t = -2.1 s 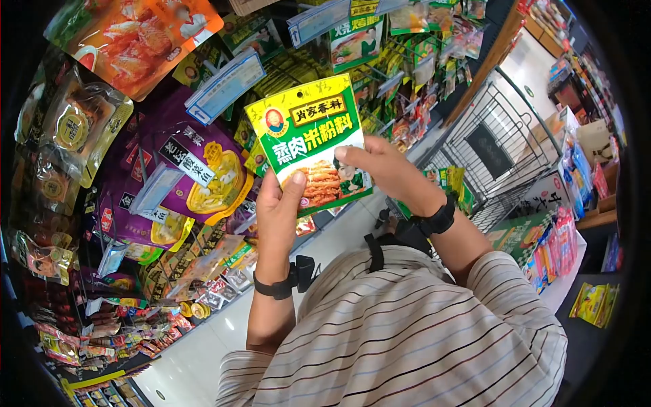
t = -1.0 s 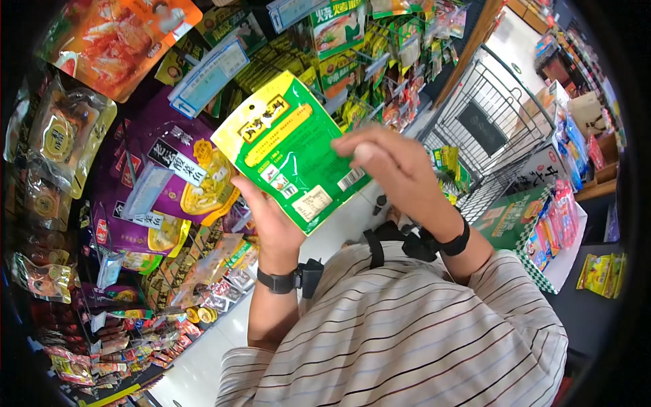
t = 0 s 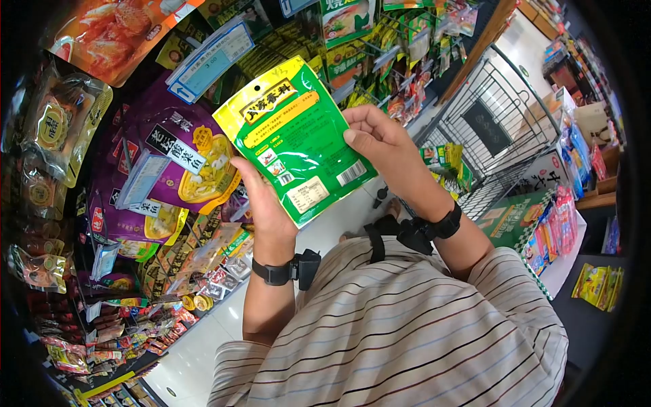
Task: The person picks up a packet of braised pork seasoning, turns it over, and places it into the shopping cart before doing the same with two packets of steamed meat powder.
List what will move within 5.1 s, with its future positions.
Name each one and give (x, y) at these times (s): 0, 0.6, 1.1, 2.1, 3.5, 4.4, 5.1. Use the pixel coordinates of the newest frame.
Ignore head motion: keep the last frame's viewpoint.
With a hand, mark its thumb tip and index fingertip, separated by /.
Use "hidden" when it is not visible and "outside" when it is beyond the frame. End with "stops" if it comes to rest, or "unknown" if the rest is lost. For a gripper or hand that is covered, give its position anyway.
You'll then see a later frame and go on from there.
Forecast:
green and yellow steamed meat powder packet: (296, 140) (290, 172) (297, 134) (251, 153) (241, 102) (239, 106) (225, 92)
left hand: (232, 160)/(274, 126) (303, 153)/(318, 136) (267, 146)/(271, 155) (254, 182)/(249, 167) (247, 137)/(242, 128) (243, 132)/(236, 121) (211, 87)/(209, 80)
right hand: (348, 132)/(339, 122) (336, 150)/(322, 145) (350, 138)/(329, 139) (292, 42)/(276, 20) outside/(245, 1) outside/(262, 6) (297, 32)/(267, 40)

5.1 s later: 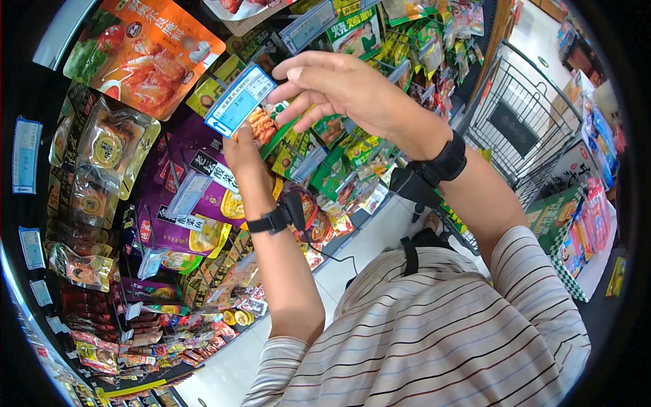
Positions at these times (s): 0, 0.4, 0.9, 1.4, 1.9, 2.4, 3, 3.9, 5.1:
green and yellow steamed meat powder packet: (256, 120) (247, 109) (238, 99) stops
green and yellow steamed meat powder packet: hidden hidden hidden (451, 185) (448, 184) (471, 160) (402, 154) (385, 141) (354, 150)
left hand: (242, 117)/(240, 111) (245, 124)/(233, 127) (369, 185)/(364, 176) (391, 183)/(387, 181) (394, 192)/(390, 189) (416, 193)/(408, 180) (400, 170)/(405, 166) (342, 170)/(341, 162) (329, 170)/(346, 160)
right hand: (296, 71)/(278, 78) (371, 106)/(354, 112) (473, 143)/(469, 147) (469, 181)/(468, 180) (458, 182)/(457, 185) (479, 151)/(471, 152) (481, 126)/(463, 111) (419, 146)/(408, 154) (415, 135)/(408, 128)

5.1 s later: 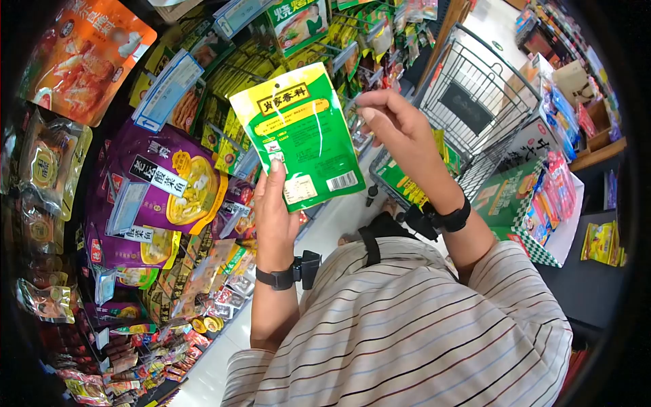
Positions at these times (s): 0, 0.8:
green and yellow steamed meat powder packet: (299, 137) (274, 132)
left hand: (273, 162)/(291, 149) (308, 210)/(276, 150)
right hand: (366, 116)/(358, 109) (286, 175)/(294, 168)

